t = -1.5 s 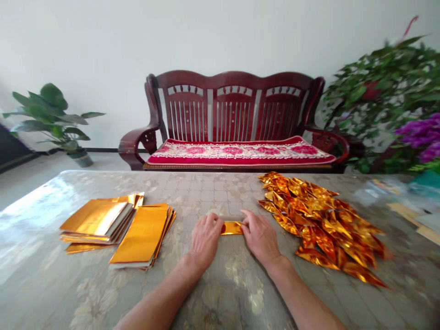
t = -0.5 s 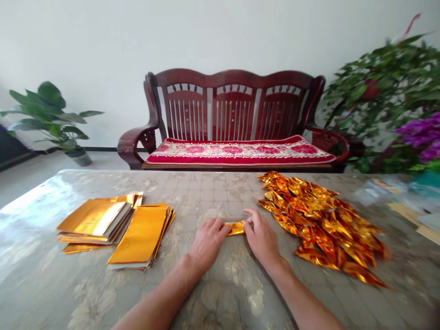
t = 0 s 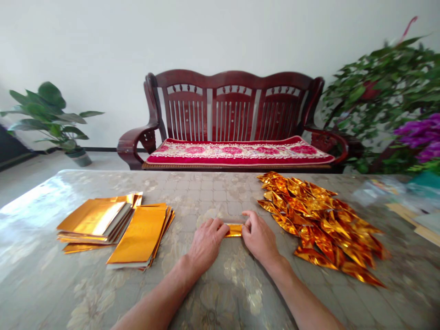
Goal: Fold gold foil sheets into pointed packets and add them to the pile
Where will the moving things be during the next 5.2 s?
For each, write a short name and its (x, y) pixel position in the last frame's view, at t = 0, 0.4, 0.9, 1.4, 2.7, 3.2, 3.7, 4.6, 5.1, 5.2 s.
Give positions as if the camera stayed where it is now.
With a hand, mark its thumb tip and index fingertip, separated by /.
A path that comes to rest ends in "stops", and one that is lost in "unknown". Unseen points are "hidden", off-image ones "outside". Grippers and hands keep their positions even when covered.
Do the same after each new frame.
left hand: (224, 235)/(229, 233) (222, 236)/(227, 234) (223, 239)/(231, 235) (225, 240)/(230, 236) (227, 250)/(237, 238) (225, 252)/(234, 237) (226, 249)/(234, 237) (235, 255)/(233, 232) (227, 251)/(220, 231) (227, 248)/(224, 241)
right hand: (248, 226)/(244, 214) (248, 228)/(243, 215) (249, 231)/(243, 215) (250, 231)/(244, 218) (251, 226)/(245, 227) (249, 227)/(243, 228) (251, 227)/(242, 228) (239, 228)/(241, 227) (239, 229)/(238, 227) (231, 236)/(230, 235)

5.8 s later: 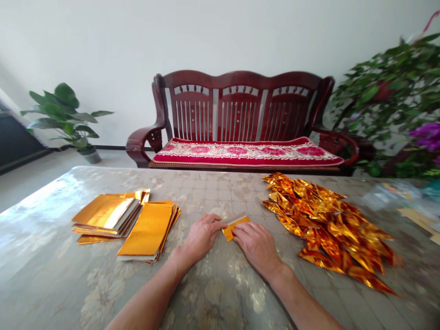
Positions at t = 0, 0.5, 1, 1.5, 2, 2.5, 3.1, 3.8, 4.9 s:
left hand: (218, 229)/(228, 227) (221, 227)/(230, 227) (226, 232)/(230, 231) (217, 233)/(230, 230) (225, 229)/(229, 232) (224, 228)/(230, 229) (221, 229)/(229, 230) (228, 230)/(227, 235) (228, 231)/(226, 235)
right hand: (234, 236)/(232, 233) (234, 240)/(232, 231) (233, 239)/(231, 233) (234, 233)/(236, 238) (234, 236)/(232, 233) (235, 230)/(235, 233) (235, 228)/(237, 233) (238, 232)/(238, 236) (241, 228)/(242, 233)

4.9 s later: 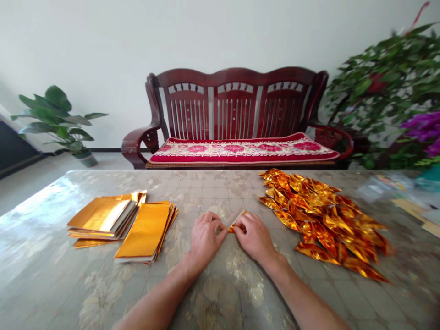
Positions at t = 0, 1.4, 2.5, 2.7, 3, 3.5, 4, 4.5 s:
left hand: (225, 228)/(224, 233) (224, 228)/(222, 227) (225, 240)/(231, 234) (226, 240)/(229, 237) (227, 239)/(232, 236) (226, 238)/(230, 234) (228, 241)/(231, 240) (235, 233)/(233, 234)
right hand: (238, 225)/(239, 230) (237, 221)/(239, 226) (236, 222)/(239, 225) (237, 221)/(239, 225) (240, 220)/(239, 223) (239, 221)/(241, 220) (245, 221)/(245, 220) (243, 222)/(243, 230)

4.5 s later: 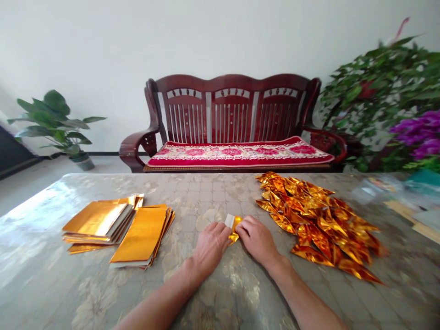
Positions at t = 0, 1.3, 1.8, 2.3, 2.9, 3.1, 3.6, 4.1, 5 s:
folded gold foil sheet: (233, 230) (235, 241) stops
left hand: (232, 236)/(230, 237) (234, 251)/(235, 240) (234, 248)/(235, 239) (234, 249)/(234, 236) (235, 249)/(234, 229) stops

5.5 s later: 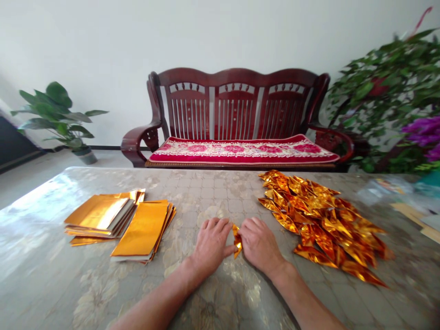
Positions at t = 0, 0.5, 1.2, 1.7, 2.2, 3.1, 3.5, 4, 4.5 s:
folded gold foil sheet: (236, 240) (238, 240) (239, 240) (240, 240) (238, 235) (229, 230) (228, 233) stops
left hand: (238, 247)/(235, 226) (237, 247)/(237, 227) (237, 246)/(238, 233) (237, 245)/(240, 228) (241, 253)/(247, 248) (226, 247)/(233, 241) (224, 249)/(233, 242) (219, 235)/(221, 237) (217, 235)/(217, 224)
right hand: (243, 232)/(241, 239) (245, 232)/(241, 239) (249, 233)/(243, 240) (251, 232)/(239, 233) (252, 232)/(245, 239) (247, 237)/(233, 239) (240, 234)/(229, 235) (235, 234)/(229, 229) (236, 234)/(233, 226)

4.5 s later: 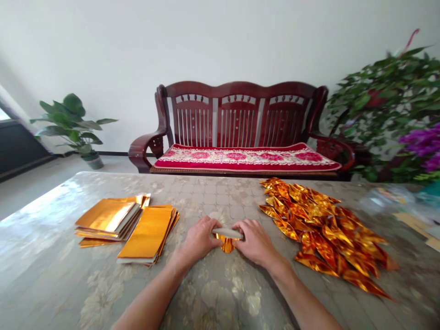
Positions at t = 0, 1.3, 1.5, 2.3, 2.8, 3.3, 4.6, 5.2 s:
folded gold foil sheet: (228, 241) (227, 243) (227, 243) (228, 244) (227, 248) (225, 250) (213, 245) (221, 258)
left hand: (219, 240)/(219, 230) (216, 233)/(219, 237) (218, 233)/(219, 237) (222, 235)/(221, 242) (224, 249)/(220, 254) (220, 244)/(216, 236) (223, 230)/(221, 238) unknown
right hand: (238, 240)/(234, 232) (237, 236)/(235, 238) (236, 237)/(234, 240) (237, 238)/(233, 243) (238, 241)/(233, 244) (235, 249)/(237, 252) (230, 238)/(229, 227) (230, 238)/(231, 244)

